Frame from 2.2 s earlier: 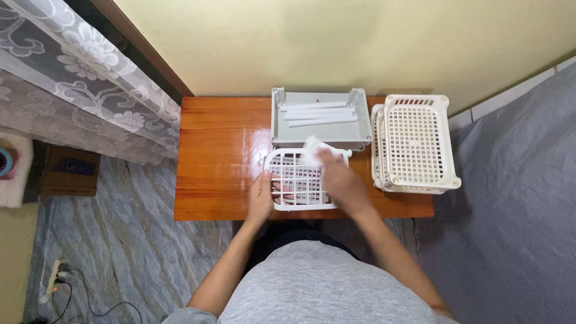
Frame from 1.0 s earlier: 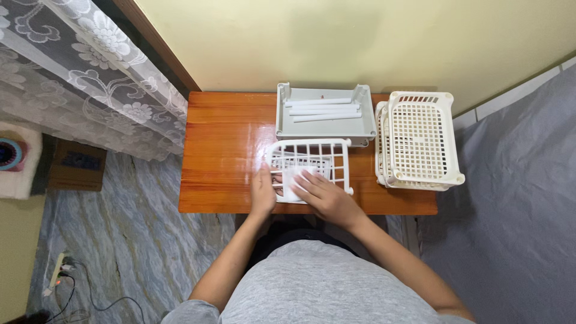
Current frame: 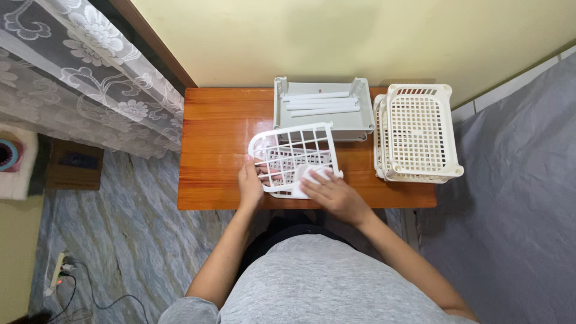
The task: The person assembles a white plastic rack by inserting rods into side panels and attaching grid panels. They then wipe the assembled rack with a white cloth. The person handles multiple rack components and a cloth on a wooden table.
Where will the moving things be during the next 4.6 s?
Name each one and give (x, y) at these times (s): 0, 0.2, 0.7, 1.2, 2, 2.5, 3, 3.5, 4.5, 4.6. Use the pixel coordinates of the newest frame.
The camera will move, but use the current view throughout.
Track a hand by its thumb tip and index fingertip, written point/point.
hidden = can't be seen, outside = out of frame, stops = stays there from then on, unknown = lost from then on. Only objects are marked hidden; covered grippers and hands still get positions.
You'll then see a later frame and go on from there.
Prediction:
white rounded grid side panel: (295, 160) (299, 162) (300, 162) (300, 162) (300, 165) (319, 177) (300, 169) (308, 174) (313, 164) (312, 163)
white cloth: (313, 181) (292, 188) (295, 191) (304, 190) (322, 170) (305, 144) (345, 160) (348, 163) (319, 157) (301, 176)
left hand: (247, 158)/(265, 165) (254, 160)/(271, 167) (255, 158)/(272, 166) (255, 158)/(270, 166) (254, 159)/(270, 169) (274, 166)/(289, 175) (252, 156)/(267, 166) (258, 156)/(265, 150) (269, 156)/(282, 165) (269, 155)/(282, 163)
right hand: (312, 197)/(298, 186) (299, 206)/(284, 194) (302, 208)/(287, 196) (309, 208)/(295, 196) (319, 184)/(308, 173) (315, 165)/(300, 149) (349, 182)/(332, 168) (343, 180)/(336, 169) (319, 171)/(307, 158) (311, 193)/(294, 178)

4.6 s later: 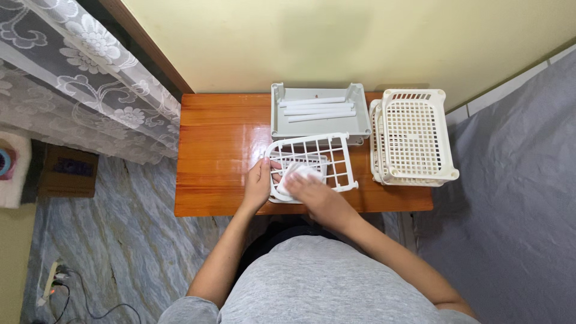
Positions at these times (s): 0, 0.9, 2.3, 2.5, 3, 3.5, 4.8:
white rounded grid side panel: (309, 167) (301, 172) (302, 175) (294, 166) (285, 157) (292, 157) (226, 168)
white cloth: (298, 179) (316, 167) (324, 138) (339, 139) (328, 156) (307, 180) (344, 192)
left hand: (266, 159)/(279, 167) (261, 166)/(273, 174) (262, 168)/(274, 176) (250, 163)/(263, 169) (243, 156)/(256, 163) (249, 155)/(261, 162) (191, 165)/(200, 173)
right hand: (308, 196)/(291, 182) (318, 185)/(303, 171) (326, 155)/(312, 142) (336, 160)/(326, 143) (335, 175)/(316, 160) (304, 197)/(288, 190) (347, 182)/(344, 184)

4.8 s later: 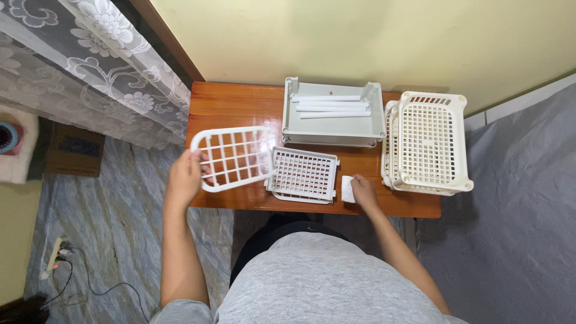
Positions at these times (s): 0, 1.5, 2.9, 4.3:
white cloth: (349, 189) (356, 183) (362, 184) (362, 184)
small white perforated tray: (303, 174) (303, 174) (301, 174) (319, 183)
left hand: (196, 152)/(204, 161) (230, 178)/(236, 179) (274, 175)/(267, 170) (288, 185)/(285, 178)
right hand: (353, 179)/(349, 181) (359, 177)/(363, 171) (327, 180)/(336, 187) (349, 183)/(349, 186)

